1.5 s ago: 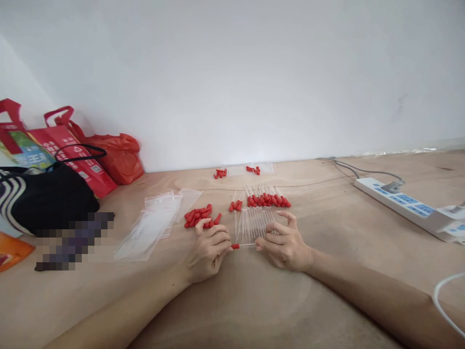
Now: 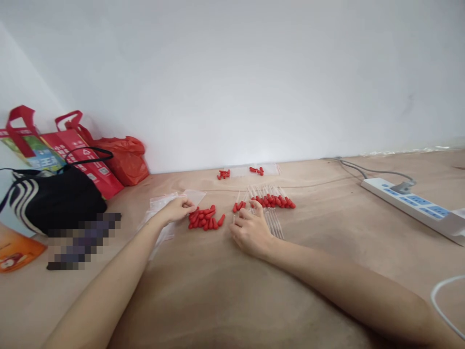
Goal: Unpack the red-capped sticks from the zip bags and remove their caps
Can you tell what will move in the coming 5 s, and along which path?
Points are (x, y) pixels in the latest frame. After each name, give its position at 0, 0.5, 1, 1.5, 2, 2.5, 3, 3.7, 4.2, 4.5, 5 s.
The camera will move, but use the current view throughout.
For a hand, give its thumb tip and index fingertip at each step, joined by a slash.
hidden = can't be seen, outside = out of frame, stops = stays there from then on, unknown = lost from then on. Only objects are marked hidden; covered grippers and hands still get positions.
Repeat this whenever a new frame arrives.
red rubber cap: (235, 207) (235, 207) (235, 206) (235, 206) (238, 238) (247, 243) (249, 250) (218, 226) (213, 210) hidden hidden
clear glass stick: hidden hidden hidden hidden (259, 234) (261, 241) (260, 247) (260, 232) (233, 219) hidden hidden
left hand: (200, 209)/(195, 210) (196, 204)/(192, 207) (238, 206)/(229, 211) (238, 207)/(228, 212) (235, 236)/(233, 238) (247, 245)/(249, 236) (245, 248)/(248, 250) (212, 229)/(220, 221) (219, 212)/(216, 213) (218, 204)/(213, 209) (239, 205)/(233, 207)
right hand: (233, 228)/(237, 233) (222, 246)/(233, 233) (280, 229)/(280, 233) (280, 226)/(281, 231) (271, 239)/(265, 222) (260, 242)/(256, 236) (262, 245)/(261, 243) (270, 236)/(263, 231) (236, 221)/(236, 224) (223, 232)/(229, 227) (236, 235)/(238, 229)

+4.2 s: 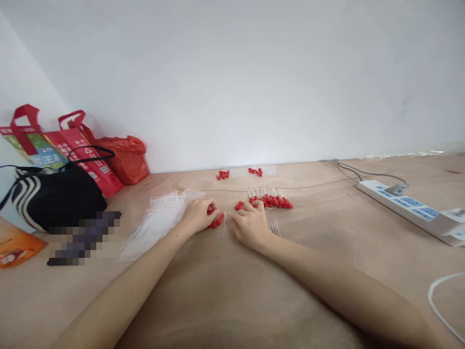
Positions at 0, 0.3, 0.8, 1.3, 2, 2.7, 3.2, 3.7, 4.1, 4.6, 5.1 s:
red rubber cap: (238, 206) (238, 206) (238, 207) (227, 195) (245, 235) (245, 247) (199, 202) (191, 204) hidden hidden hidden
clear glass stick: hidden hidden hidden (229, 184) (259, 236) (257, 246) (258, 222) (234, 222) hidden hidden hidden
red rubber cap: (240, 206) (240, 206) (240, 206) (240, 206) (240, 206) (240, 206) (240, 206) (240, 206) (240, 206) (241, 205) (227, 216)
left hand: (218, 211)/(215, 212) (216, 203)/(212, 208) (238, 204)/(232, 207) (229, 199)/(225, 206) (239, 236)/(239, 235) (244, 246)/(240, 248) (199, 206)/(203, 201) (199, 204)/(193, 208) (197, 196)/(193, 202) (242, 205)/(235, 209) (223, 219)/(221, 221)
right hand: (234, 220)/(234, 223) (222, 231)/(227, 226) (234, 234)/(236, 228) (275, 224)/(272, 223) (259, 238)/(256, 231) (262, 247)/(261, 245) (266, 226)/(260, 223) (235, 219)/(236, 224) (220, 244)/(229, 226) (274, 231)/(272, 232) (270, 230)/(265, 220)

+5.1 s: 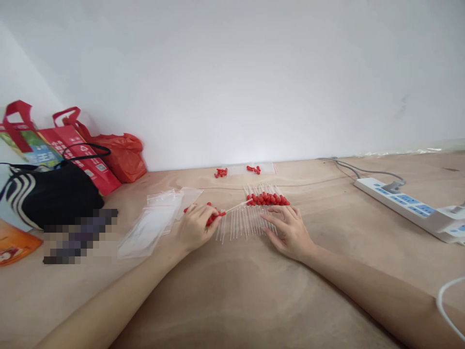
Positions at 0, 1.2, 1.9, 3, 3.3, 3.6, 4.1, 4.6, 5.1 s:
red rubber cap: (220, 214) (234, 247) (183, 195) hidden hidden hidden hidden hidden hidden
clear glass stick: (238, 206) (247, 245) (238, 219) hidden hidden hidden hidden hidden hidden
red rubber cap: hidden hidden (249, 200) (248, 201) (249, 200) (250, 200) (249, 200) (238, 224) (239, 235)
clear glass stick: hidden hidden hidden hidden hidden hidden hidden (227, 204) (250, 233)
left hand: (220, 217)/(218, 219) (231, 245)/(231, 248) (191, 196)/(186, 192) (240, 247)/(247, 216) (247, 241)/(250, 211) (253, 240)/(250, 208) (235, 235)/(235, 214) (238, 222)/(245, 220) (242, 236)/(243, 233)
right hand: (266, 228)/(261, 218) (255, 246)/(254, 246) (240, 220)/(238, 221) (253, 197)/(255, 197) (253, 198)/(258, 201) (254, 199)/(257, 202) (250, 199)/(252, 201) (244, 229)/(243, 227) (253, 235)/(249, 227)

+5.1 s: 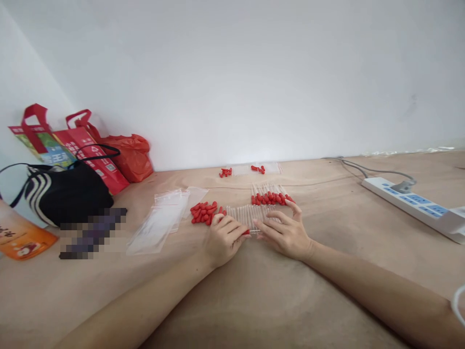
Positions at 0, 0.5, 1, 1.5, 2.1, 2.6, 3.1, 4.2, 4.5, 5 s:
red rubber cap: (246, 233) (236, 241) (212, 206) (206, 204) hidden hidden hidden hidden hidden hidden
clear glass stick: (256, 232) (260, 237) (254, 213) (235, 220) hidden hidden hidden hidden hidden hidden
red rubber cap: hidden hidden hidden hidden (253, 200) (249, 196) (237, 230) (246, 249) (219, 236) (187, 212)
clear glass stick: hidden hidden hidden hidden hidden (251, 187) (255, 227) (257, 249) (273, 234) (259, 214)
left hand: (248, 234)/(249, 231) (235, 239)/(233, 243) (210, 210)/(215, 202) (217, 202)/(209, 203) (243, 199)/(237, 202) (251, 197)/(243, 204) (231, 230)/(231, 230) (245, 249)/(241, 254) (222, 236)/(224, 239) (189, 213)/(185, 209)
right hand: (259, 233)/(255, 226) (268, 235)/(268, 235) (259, 219)/(252, 215) (235, 220)/(240, 222) (258, 238)/(262, 236) (271, 233)/(273, 236) (264, 237)/(260, 219) (259, 248)/(259, 248) (275, 236)/(272, 234) (262, 216)/(257, 214)

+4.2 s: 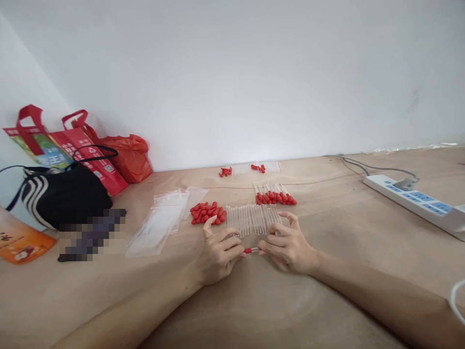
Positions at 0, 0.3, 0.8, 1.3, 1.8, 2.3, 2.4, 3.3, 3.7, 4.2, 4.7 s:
red rubber cap: (248, 250) (220, 237) (187, 213) hidden hidden hidden hidden hidden hidden hidden hidden
clear glass stick: (259, 249) (274, 234) (260, 214) (237, 221) hidden hidden hidden hidden hidden hidden hidden
red rubber cap: hidden hidden hidden hidden (258, 200) (260, 196) (259, 196) (242, 234) (246, 242) (245, 253) (197, 209)
clear glass stick: hidden hidden hidden hidden hidden hidden (258, 187) (257, 227) (261, 240) (258, 251) (266, 217)
left hand: (246, 249)/(243, 255) (222, 237)/(224, 240) (189, 214)/(185, 210) (187, 211)/(184, 209) (222, 210)/(221, 210) (266, 199)/(255, 200) (262, 198)/(256, 201) (233, 235)/(234, 236) (242, 249)/(245, 235) (234, 249)/(236, 254) (196, 215)/(200, 206)
right hand: (261, 249)/(261, 248) (277, 236)/(273, 234) (263, 216)/(258, 214) (235, 223)/(244, 223) (265, 239)/(266, 237) (274, 232)/(271, 234) (274, 231)/(272, 234) (264, 238)/(259, 221) (264, 242)/(260, 238) (271, 247)/(270, 246) (274, 222)/(264, 216)

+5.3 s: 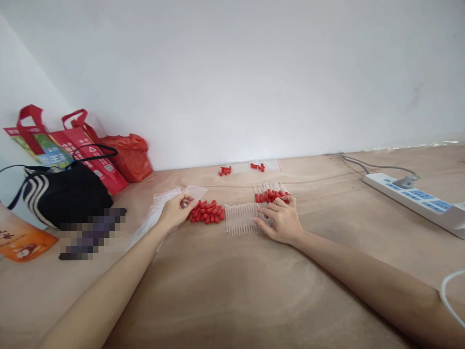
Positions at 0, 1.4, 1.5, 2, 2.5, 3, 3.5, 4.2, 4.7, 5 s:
red rubber cap: hidden (245, 186) (242, 188) (242, 233) (243, 242) (235, 245) (179, 209) (195, 209) hidden hidden
clear glass stick: hidden (250, 173) (250, 178) (255, 231) (255, 240) (255, 240) (262, 214) (262, 217) hidden hidden
left hand: (196, 202)/(193, 201) (246, 185)/(245, 188) (243, 191)/(243, 192) (241, 235)/(241, 236) (241, 242)/(242, 244) (228, 245)/(230, 248) (184, 210)/(178, 203) (202, 214)/(199, 206) (263, 194)/(257, 200) unknown
right hand: (256, 220)/(257, 214) (276, 216)/(274, 201) (277, 214)/(276, 196) (257, 240)/(252, 226) (257, 241)/(257, 239) (266, 238)/(266, 237) (271, 220)/(262, 214) (256, 228)/(260, 213) (278, 205)/(276, 208) (279, 203)/(277, 208)

